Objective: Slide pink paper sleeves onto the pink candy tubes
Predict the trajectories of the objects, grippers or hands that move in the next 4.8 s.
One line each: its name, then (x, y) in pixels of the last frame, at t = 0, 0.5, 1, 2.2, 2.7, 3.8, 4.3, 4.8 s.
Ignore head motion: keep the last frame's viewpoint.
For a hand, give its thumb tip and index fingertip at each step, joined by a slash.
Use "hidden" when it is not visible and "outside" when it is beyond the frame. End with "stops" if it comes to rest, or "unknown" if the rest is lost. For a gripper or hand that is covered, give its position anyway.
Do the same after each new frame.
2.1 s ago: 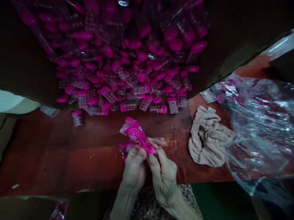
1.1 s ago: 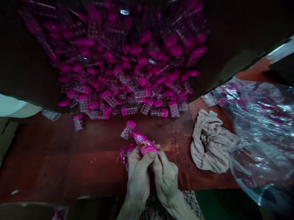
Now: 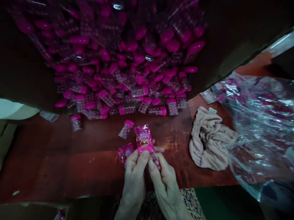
pink-capped candy tube: (154, 159) (150, 161) (149, 158) (135, 158) hidden hidden hidden hidden
pink printed sleeve: (144, 139) (145, 138) (142, 139) (127, 148) hidden hidden hidden hidden
pink printed sleeve: hidden hidden hidden hidden hidden (134, 155) (128, 156) (113, 150)
stack of pink sleeves: (126, 153) (126, 153) (126, 153) (126, 153) (126, 153) (136, 163) (133, 162) (137, 160)
left hand: (147, 149)/(155, 146) (142, 150)/(150, 145) (144, 146)/(151, 143) (130, 152)/(137, 148) outside/(43, 213) (133, 158)/(131, 150) (127, 156)/(124, 157) (108, 148)/(107, 147)
right hand: (151, 162)/(145, 161) (153, 164)/(147, 159) (152, 162)/(145, 160) (141, 158)/(136, 162) (197, 143)/(196, 146) (138, 160)/(140, 154) (133, 159)/(134, 172) (117, 141)/(122, 141)

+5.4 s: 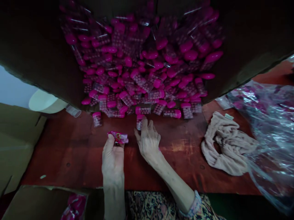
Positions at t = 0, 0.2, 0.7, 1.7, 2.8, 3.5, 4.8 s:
pink-capped candy tube: (140, 122) (143, 127) (152, 145) (162, 145) (169, 147) (167, 149) (169, 156)
pink printed sleeve: (118, 138) (121, 137) (132, 136) (146, 129) (156, 131) (155, 132) (161, 135)
left hand: (109, 133)/(112, 134) (114, 134)/(115, 132) (125, 132)/(128, 128) (157, 133)/(153, 130) (167, 138)/(172, 135) (166, 140)/(171, 142) (165, 145)/(174, 143)
right hand: (138, 129)/(143, 118) (143, 132)/(143, 120) (153, 153)/(152, 132) (165, 154)/(165, 137) (172, 155)/(171, 139) (170, 157)/(170, 138) (168, 160)/(161, 156)

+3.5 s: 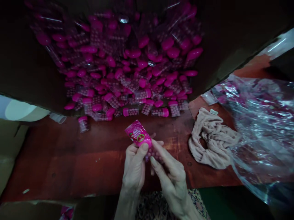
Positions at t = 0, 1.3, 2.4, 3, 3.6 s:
pink-capped candy tube: (151, 151) (154, 157) (149, 158) (142, 156) (143, 157)
pink printed sleeve: (138, 134) (145, 137) (137, 139) (130, 138) (135, 141)
left hand: (149, 142)/(154, 144) (146, 148)/(156, 145) (140, 145)/(153, 144) (145, 143)/(151, 142) (130, 144)/(147, 141)
right hand: (154, 159)/(153, 140) (151, 163)/(147, 158) (148, 168)/(148, 153) (143, 167)/(140, 153) (145, 162)/(142, 154)

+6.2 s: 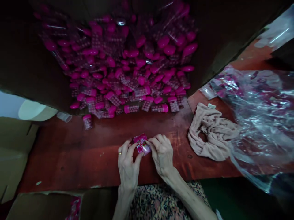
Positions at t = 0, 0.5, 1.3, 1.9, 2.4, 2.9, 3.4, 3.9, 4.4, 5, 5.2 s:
stack of pink sleeves: (142, 145) (143, 147) (153, 144) (146, 150) (136, 141) (143, 145) stops
pink printed sleeve: hidden (140, 143) (149, 139) (140, 143) (112, 134) (110, 113) (131, 115) (137, 130) (129, 130) (135, 131) (137, 129)
pink-capped candy tube: hidden hidden hidden hidden hidden hidden (150, 121) (150, 121) (152, 125) (151, 137) (152, 137)
pink-capped candy tube: (88, 122) (88, 122) (88, 122) (88, 122) (88, 122) (104, 116) hidden hidden hidden hidden hidden
left hand: (140, 151)/(137, 143) (143, 142)/(143, 141) (149, 141)/(147, 134) (144, 138)/(142, 139) (102, 127)/(100, 131) (123, 115)/(122, 118) (136, 114)/(137, 116) (133, 125)/(130, 129) (122, 123)/(122, 125) (128, 121)/(128, 124) (133, 120)/(128, 120)
right hand: (148, 139)/(147, 143) (147, 146)/(147, 141) (156, 140)/(156, 143) (147, 144)/(148, 157) (133, 140)/(132, 144) (140, 110)/(145, 98) (161, 116)/(156, 111) (146, 130)/(143, 136) (153, 128)/(152, 123) (152, 142)/(151, 136) (153, 141)/(152, 137)

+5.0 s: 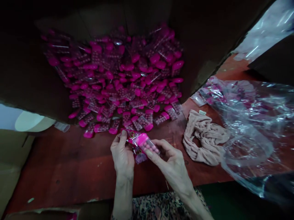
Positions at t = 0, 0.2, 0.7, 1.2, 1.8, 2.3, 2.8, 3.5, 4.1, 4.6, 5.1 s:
pink printed sleeve: (132, 139) (134, 137) (135, 130) (142, 128) (139, 128) (140, 127) (145, 130) (125, 151) hidden hidden hidden
pink-capped candy tube: (148, 145) (149, 144) (149, 144) (154, 144) (151, 145) (153, 143) (153, 147) (135, 160) hidden hidden hidden
left hand: (125, 130)/(125, 133) (131, 128)/(126, 128) (138, 128)/(137, 128) (145, 130)/(152, 135) (145, 134)/(152, 134) (149, 131)/(155, 130) (149, 137)/(157, 135) (126, 159)/(138, 155) (119, 157)/(119, 154) (135, 153)/(129, 146) (143, 147)/(141, 147)
right hand: (149, 149)/(148, 144) (150, 149)/(149, 145) (149, 148)/(148, 144) (154, 149)/(154, 141) (150, 150)/(150, 144) (151, 146)/(149, 140) (150, 158)/(152, 144) (141, 166)/(145, 168) (156, 145)/(161, 138) (143, 147)/(145, 148) (147, 151)/(146, 165)

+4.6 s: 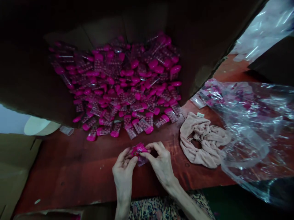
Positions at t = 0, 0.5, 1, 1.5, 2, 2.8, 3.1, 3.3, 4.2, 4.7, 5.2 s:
pink printed sleeve: (138, 149) (141, 151) (135, 153) (127, 146) (134, 145) (134, 139) (138, 136) (139, 135) (140, 137) (132, 138) (131, 140)
pink-capped candy tube: (146, 126) (146, 126) (146, 126) (149, 123) (154, 144) (152, 144) (154, 144) (154, 144) (153, 146) (147, 147) (145, 151)
left hand: (135, 156)/(130, 149) (143, 150)/(141, 150) (133, 145)/(132, 146) (122, 139)/(121, 138) (129, 136)/(132, 138) (142, 139)/(138, 138) (146, 139)/(144, 139) (146, 139)/(146, 140) (144, 144)/(149, 151) (138, 142)/(142, 142) (133, 144)/(142, 140)
right hand: (143, 150)/(145, 150) (146, 154)/(146, 167) (141, 142)/(142, 154) (152, 131)/(149, 123) (148, 140)/(154, 133) (152, 140)/(157, 139) (153, 141)/(158, 143) (155, 143)/(158, 143) (155, 143)/(153, 147) (145, 148)/(143, 149) (143, 153)/(140, 150)

